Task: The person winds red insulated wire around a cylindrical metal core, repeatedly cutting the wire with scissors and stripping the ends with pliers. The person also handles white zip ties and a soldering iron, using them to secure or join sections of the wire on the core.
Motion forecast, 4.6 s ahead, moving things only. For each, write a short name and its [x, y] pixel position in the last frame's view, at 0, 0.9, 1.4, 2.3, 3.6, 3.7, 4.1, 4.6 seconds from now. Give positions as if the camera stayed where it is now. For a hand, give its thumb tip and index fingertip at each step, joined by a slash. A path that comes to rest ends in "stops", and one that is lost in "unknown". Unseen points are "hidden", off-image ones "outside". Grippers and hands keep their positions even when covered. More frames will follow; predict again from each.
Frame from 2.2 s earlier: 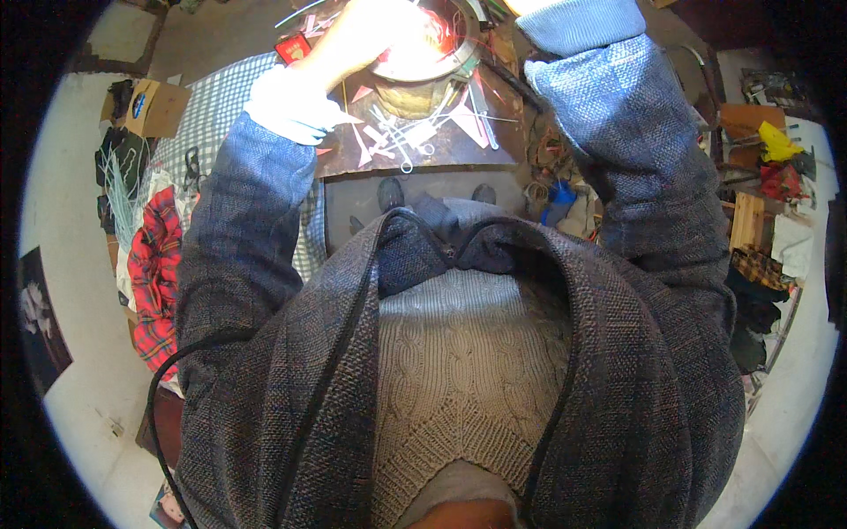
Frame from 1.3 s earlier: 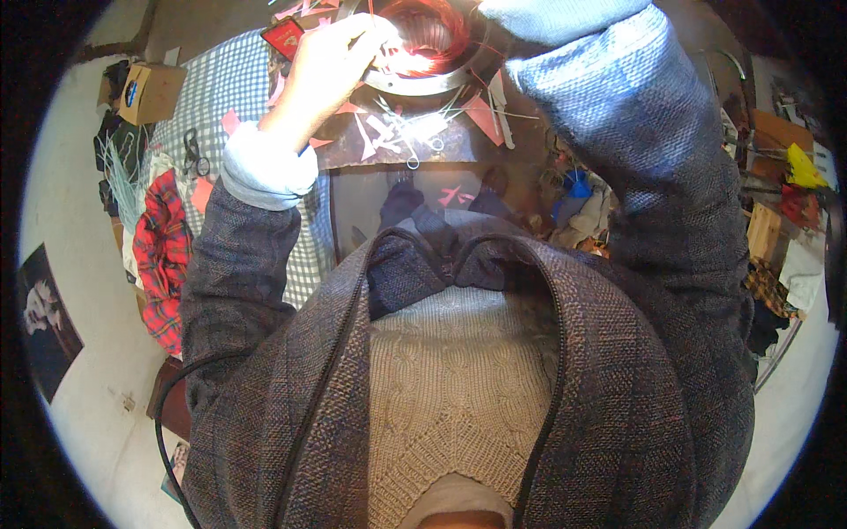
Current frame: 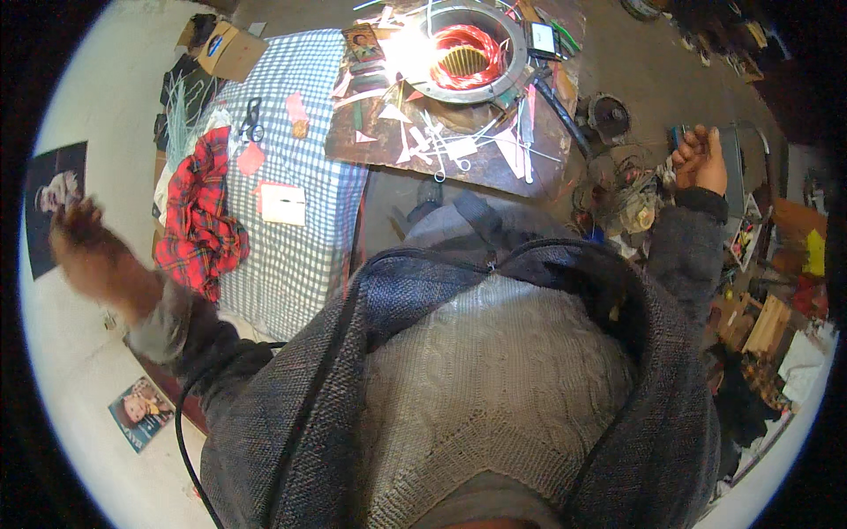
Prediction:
long steel scissors: [438, 149] [438, 149] [438, 149] [438, 149] [505, 192] [559, 221] [576, 174] [606, 53]
red wire lead: [297, 66] [359, 122] [359, 122] [276, 147] [268, 213] [282, 237] [282, 237] hidden
left hand: [70, 233]/[71, 208] [367, 50]/[362, 20] [340, 34]/[341, 15] [267, 143]/[253, 114] [302, 145]/[299, 112] [332, 132]/[330, 100] [413, 115]/[404, 115] [457, 22]/outside
right hand: [712, 131]/[694, 128] [660, 270]/[649, 273] [641, 264]/[630, 268] [469, 192]/[474, 187] [518, 204]/[520, 197] [571, 231]/[575, 227] [745, 251]/[741, 248] [723, 60]/[689, 57]

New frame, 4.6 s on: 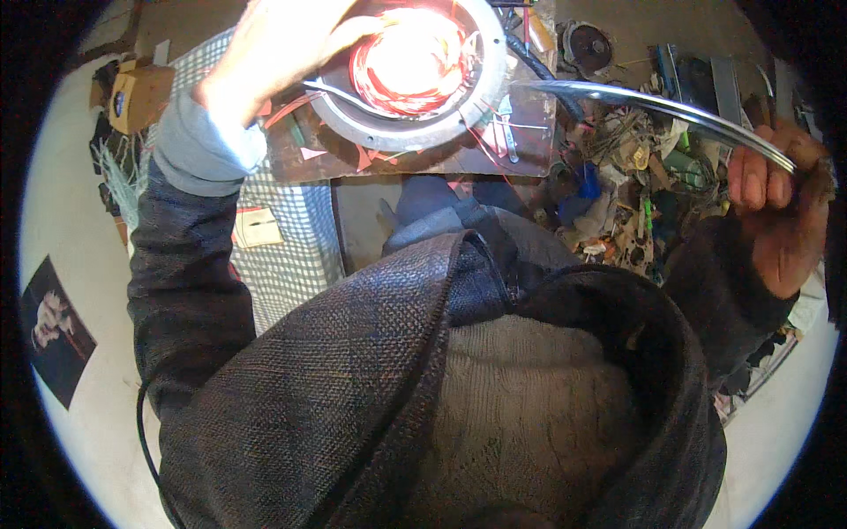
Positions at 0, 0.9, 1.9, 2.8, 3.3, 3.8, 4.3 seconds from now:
long steel scissors: [668, 110] [418, 20] [416, 55] [414, 61] [410, 63] [405, 55] [406, 55]
left hand: [383, 20]/outside outside [396, 12]/outside [403, 13]/outside [391, 13]/outside [387, 10]/outside [381, 10]/outside
right hand: [822, 180]/[780, 137] [459, 31]/[477, 43] [425, 88]/[444, 74] [415, 90]/[437, 76] [415, 99]/[435, 71] [427, 85]/[435, 61] [444, 74]/[444, 56]

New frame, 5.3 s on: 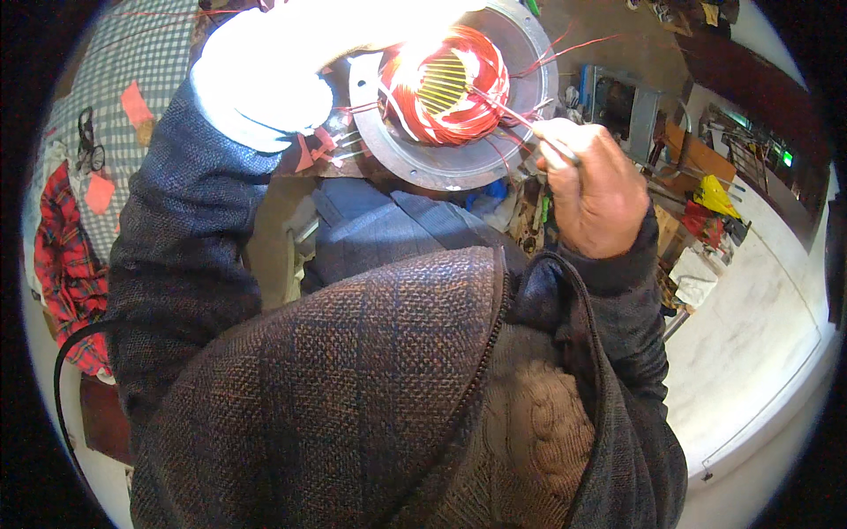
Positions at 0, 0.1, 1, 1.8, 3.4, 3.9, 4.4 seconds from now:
long steel scissors: [521, 120] [574, 143] [528, 169] [480, 138] stops
red wire lead: [576, 46] [576, 46] hidden hidden [697, 178] hidden hidden
left hand: [416, 3]/outside [440, 8]/outside [545, 63]/[548, 55] [554, 67]/[558, 51] [547, 67]/[551, 58] [666, 67]/[658, 72] unknown
right hand: [560, 156]/[559, 136] [628, 177]/[619, 156] [541, 178]/[535, 168] [527, 132]/[530, 118] [751, 262]/[754, 259] [738, 343]/[743, 332] [590, 278]/[590, 272]

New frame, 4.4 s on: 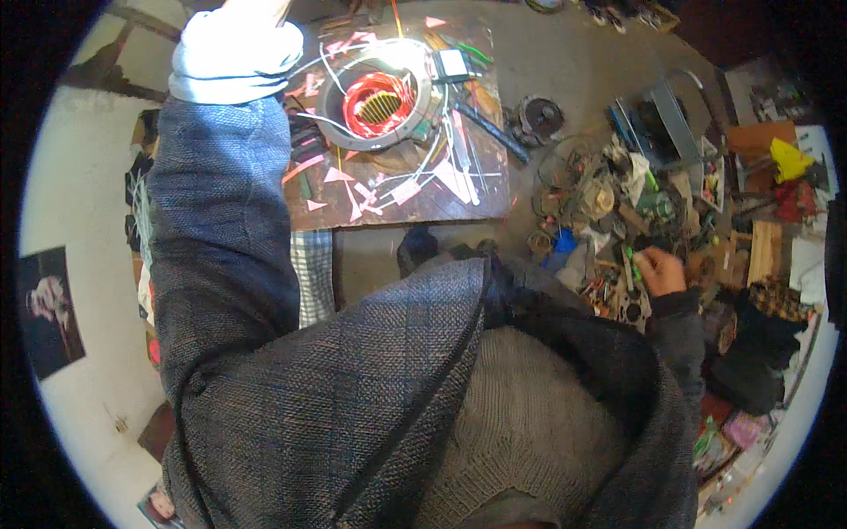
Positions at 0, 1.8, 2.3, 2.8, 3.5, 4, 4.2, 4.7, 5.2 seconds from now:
white wooden chair: hidden hidden hidden hidden [459, 353] [420, 357] [429, 357] hidden hidden
right hand: [636, 256]/[640, 255] [542, 311]/[549, 311] [519, 323]/[522, 324] [515, 344]/[517, 343] [458, 367]/[462, 365] [442, 413]/[447, 415] [449, 401]/[455, 402] [503, 388]/[511, 386] [569, 344]/[578, 336]

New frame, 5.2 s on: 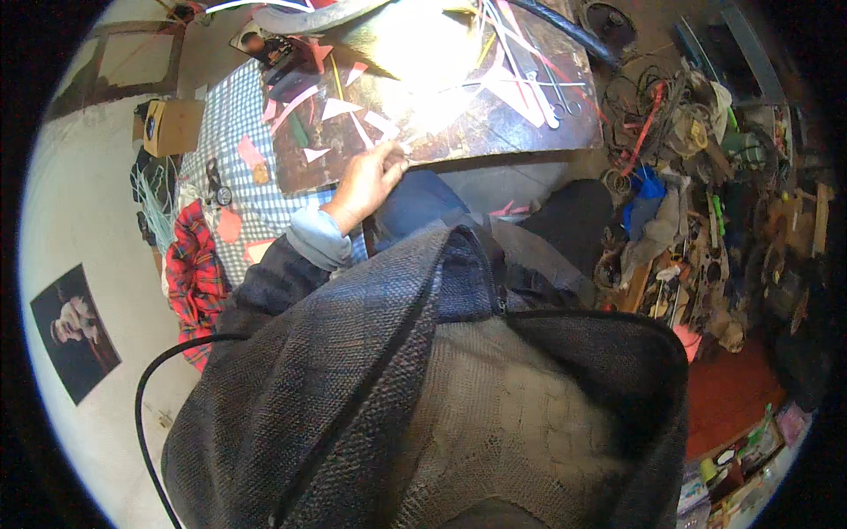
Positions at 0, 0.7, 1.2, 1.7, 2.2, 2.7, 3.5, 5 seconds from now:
long steel scissors: [555, 85] [555, 85] [555, 85] [555, 85] [555, 85] [563, 69] [510, 154] [585, 99]
white insulating sleeve: [441, 87] [441, 87] [441, 87] [441, 87] [448, 108] [437, 119] [418, 169] [419, 168]
left hand: [402, 163]/[397, 152] [405, 100]/[402, 89] [384, 107]/[375, 103] [400, 141]/[404, 131] [436, 131]/[437, 135] [433, 132]/[434, 136] [428, 151]/[435, 154] [382, 112]/[388, 112]
right hand: [663, 325]/[673, 314] [637, 315]/[647, 304] [569, 135]/[570, 123] [565, 110]/[575, 93] [574, 101]/[584, 85] [592, 109]/[601, 94] [548, 193]/[548, 180] [593, 152]/[612, 141]

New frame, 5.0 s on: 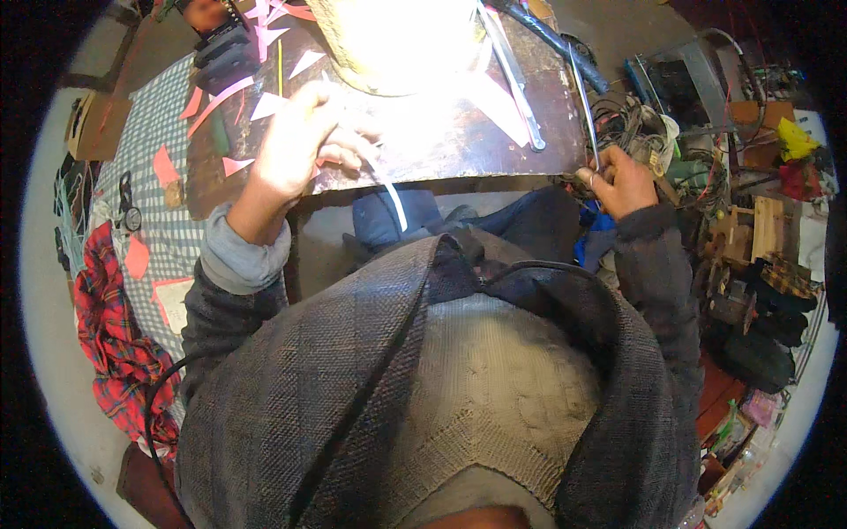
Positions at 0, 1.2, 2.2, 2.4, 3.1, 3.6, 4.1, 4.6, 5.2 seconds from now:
long steel scissors: [586, 116] [544, 111] stops
white insulating sleeve: [384, 183] [534, 153] hidden hidden hidden hidden hidden hidden hidden
right hand: [579, 178]/[598, 167] [578, 194]/[573, 188] unknown

